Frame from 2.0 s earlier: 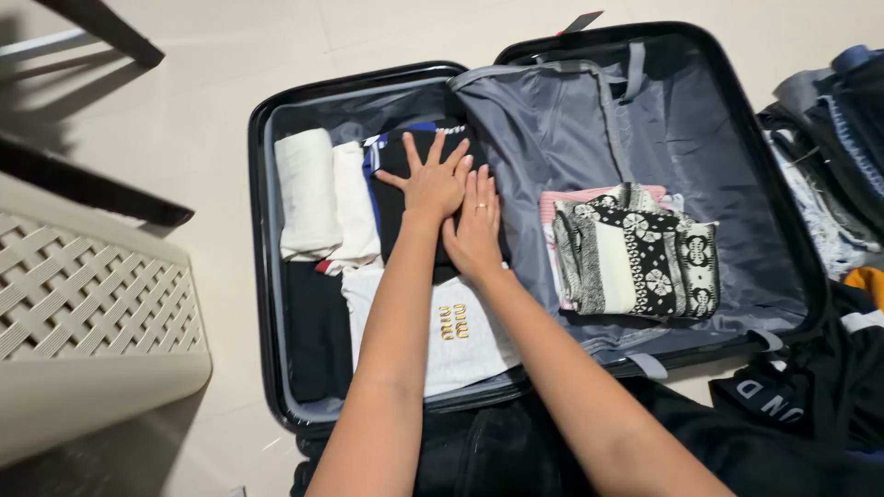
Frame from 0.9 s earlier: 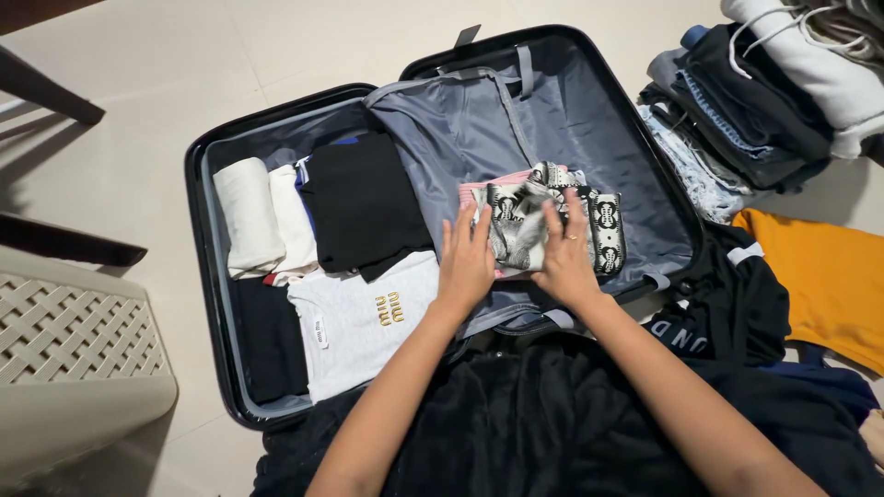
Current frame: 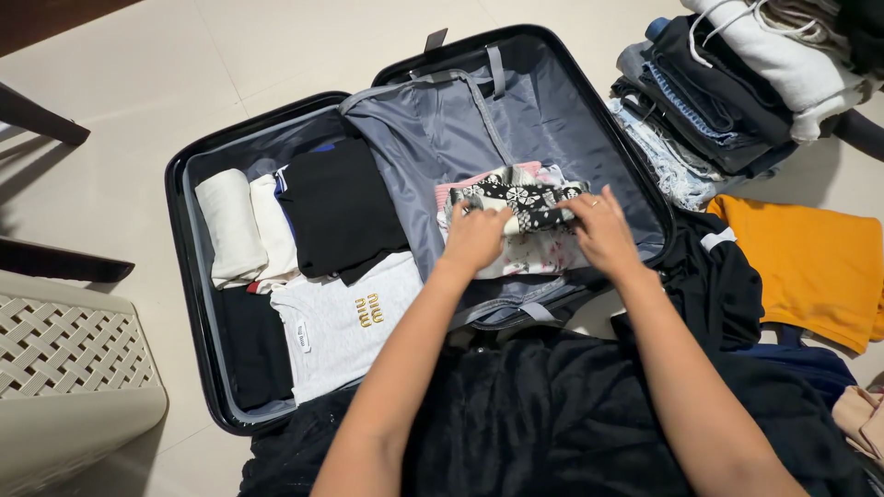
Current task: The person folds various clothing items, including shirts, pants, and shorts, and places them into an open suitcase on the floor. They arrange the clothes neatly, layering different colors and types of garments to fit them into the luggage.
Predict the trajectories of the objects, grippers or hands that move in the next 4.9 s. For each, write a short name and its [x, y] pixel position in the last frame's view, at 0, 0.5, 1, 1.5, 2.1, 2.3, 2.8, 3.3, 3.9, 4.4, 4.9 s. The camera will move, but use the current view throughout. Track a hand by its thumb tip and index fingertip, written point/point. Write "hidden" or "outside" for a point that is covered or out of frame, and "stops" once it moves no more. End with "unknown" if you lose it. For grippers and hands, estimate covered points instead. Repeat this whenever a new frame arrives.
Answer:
black and white patterned knit garment: [522, 206] [437, 320] [369, 320] [472, 233] [358, 320] [359, 309] [366, 343] [368, 353] [330, 335] [261, 318] [258, 323]
left hand: [503, 237]/[509, 217] [383, 293]/[396, 280] [321, 322]/[329, 295] [427, 263]/[435, 242] [294, 315]/[307, 304] [287, 316]/[298, 300] [303, 359]/[314, 352] [305, 376]/[318, 364] [318, 359]/[315, 314] [265, 333]/[225, 300] [301, 335]/[240, 311]
right hand: [578, 227]/[560, 203] [465, 236]/[454, 231] [396, 273]/[384, 251] [523, 190]/[505, 172] [397, 270]/[393, 253] [392, 273]/[388, 247] [409, 323]/[407, 311] [397, 345]/[383, 316] [345, 301]/[330, 282] [252, 269]/[250, 248] [238, 304]/[220, 281]

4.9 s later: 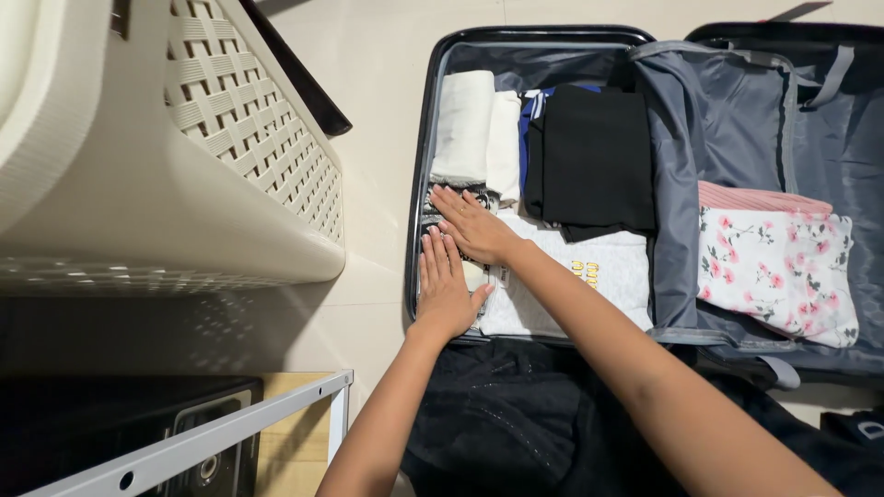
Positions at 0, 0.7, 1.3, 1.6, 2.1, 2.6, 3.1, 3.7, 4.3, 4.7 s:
white garment with pink flowers: [775, 273] [775, 273] [775, 273] [775, 273] [778, 274] [759, 272] [698, 301] [567, 298] [561, 269] [565, 283]
left hand: [490, 284]/[443, 235] [458, 318]/[456, 245] [442, 307]/[460, 274] [446, 311]/[459, 285] [630, 292]/[626, 285] [691, 300]/[681, 284] [715, 289]/[707, 262] [534, 358]/[555, 336] [526, 268]/[529, 275] [526, 275]/[518, 282]
right hand: [442, 227]/[431, 196] [442, 222]/[433, 193] [441, 223]/[432, 193] [442, 226]/[435, 193] [691, 268]/[698, 239] [717, 290]/[711, 267] [832, 214]/[763, 219] [622, 389]/[594, 359] [587, 299]/[586, 264] [568, 345]/[570, 307]

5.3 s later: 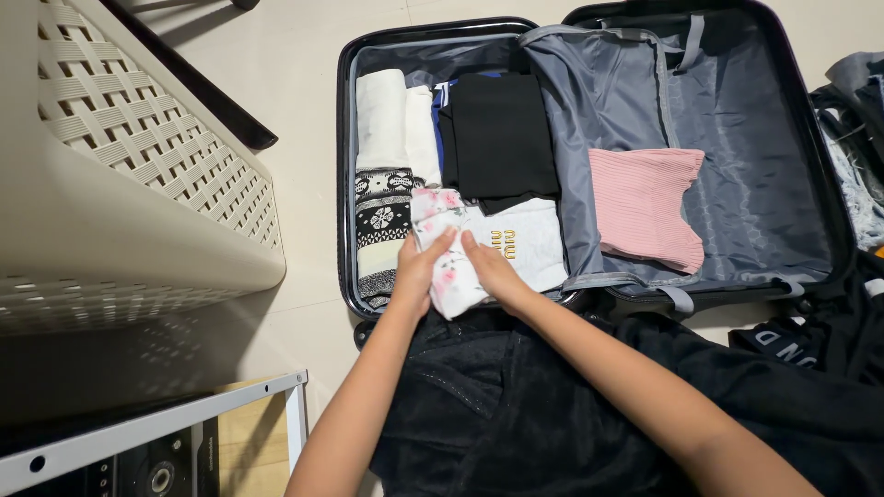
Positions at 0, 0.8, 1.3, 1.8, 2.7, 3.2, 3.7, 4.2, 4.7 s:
white garment with pink flowers: [447, 253] [431, 143] [424, 152] [419, 150] [414, 152] [424, 148] stops
pink ribbed top: [645, 207] [645, 207] [645, 207] [645, 207] [645, 207] [629, 202] [643, 210] [541, 261] [503, 202]
left hand: [452, 233]/[444, 224] [441, 133]/[428, 126] [439, 142]/[435, 111] [435, 152]/[433, 113] [440, 138]/[420, 113] [481, 153]/[479, 118] [599, 199]/[588, 155] [521, 232]/[539, 225] [468, 209]/[469, 189]
right hand: [465, 236]/[452, 259] [454, 198]/[458, 162] [451, 193]/[454, 157] [451, 195]/[452, 162] [465, 217]/[468, 176] [588, 248]/[592, 203] [713, 183]/[695, 171] [618, 224]/[578, 218] [565, 182]/[546, 164]

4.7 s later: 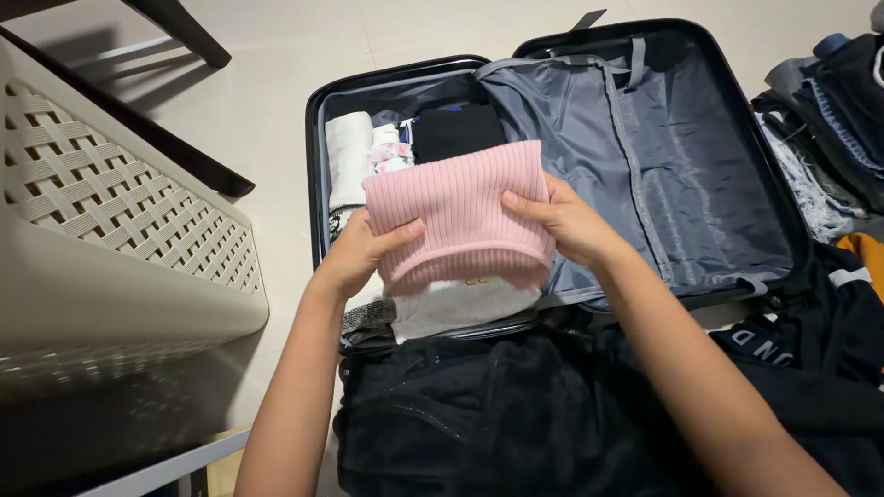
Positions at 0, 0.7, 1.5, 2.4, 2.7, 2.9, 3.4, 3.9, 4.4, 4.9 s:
pink ribbed top: [463, 218] [462, 285] [463, 285] [420, 46] [428, 60] [424, 54] [429, 83] [428, 83] [428, 87] [432, 81]
left hand: [420, 227]/[424, 208] [412, 282]/[429, 261] [371, 225]/[416, 234] [375, 64]/[395, 32] [389, 75]/[407, 56] [397, 69]/[399, 36] [396, 77]/[378, 64] [430, 74]/[419, 72] [424, 85]/[402, 71] [413, 91]/[428, 64]
right hand: [507, 196]/[494, 180] [503, 257]/[495, 247] [481, 279]/[443, 265] [449, 38]/[455, 26] [445, 70]/[467, 36] [445, 45]/[458, 37] [462, 63]/[478, 73] [448, 75]/[459, 75] [438, 91]/[465, 75] [465, 88]/[453, 66]

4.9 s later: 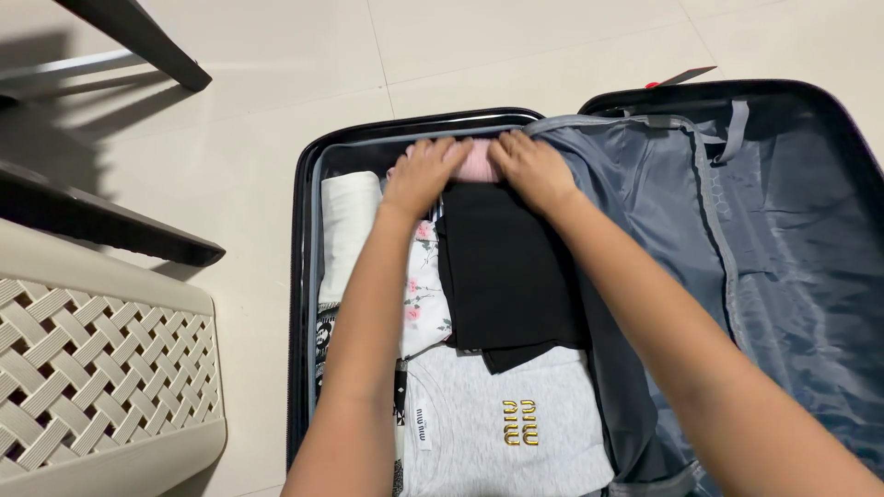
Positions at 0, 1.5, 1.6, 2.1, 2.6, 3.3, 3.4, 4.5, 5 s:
pink ribbed top: [470, 160] [464, 184] stops
left hand: [444, 171]/[467, 141] [456, 254]/[440, 217] [455, 268]/[434, 232] [476, 298]/[457, 256] [581, 366]/[572, 322] outside outside outside outside
right hand: [510, 170]/[497, 145] [467, 268]/[475, 221] [466, 270]/[469, 225] [492, 311]/[523, 259] [626, 370]/[624, 339] outside outside outside outside

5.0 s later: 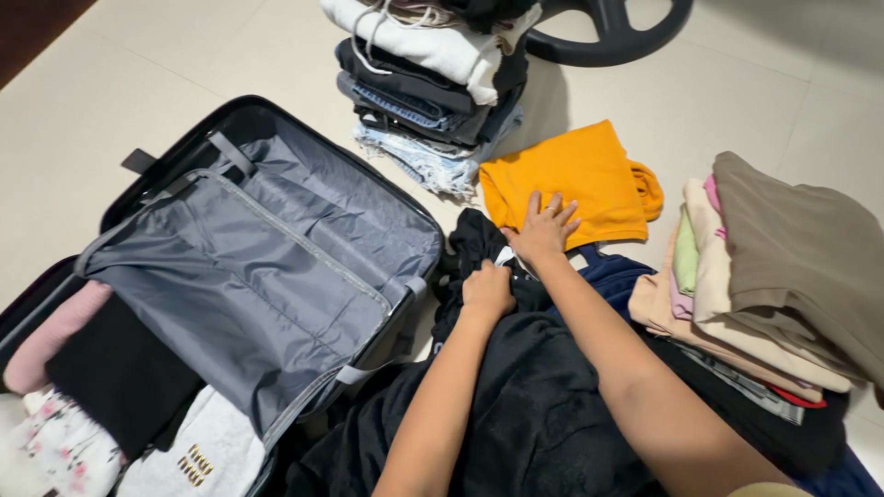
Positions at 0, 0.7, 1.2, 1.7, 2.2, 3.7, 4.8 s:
orange garment: [570, 188] [577, 184] [531, 131] [220, 327] [184, 468] [273, 361] [241, 380]
left hand: [505, 296]/[506, 280] [487, 325]/[492, 291] [420, 278]/[399, 251] [176, 394]/[210, 330] [101, 489]/[148, 447] [168, 451]/[147, 441] [241, 451]/[168, 420]
right hand: [504, 231]/[538, 192] [542, 207]/[556, 176] [590, 146]/[573, 117] [185, 398]/[200, 352] outside [305, 258]/[290, 261] [276, 275]/[272, 267]

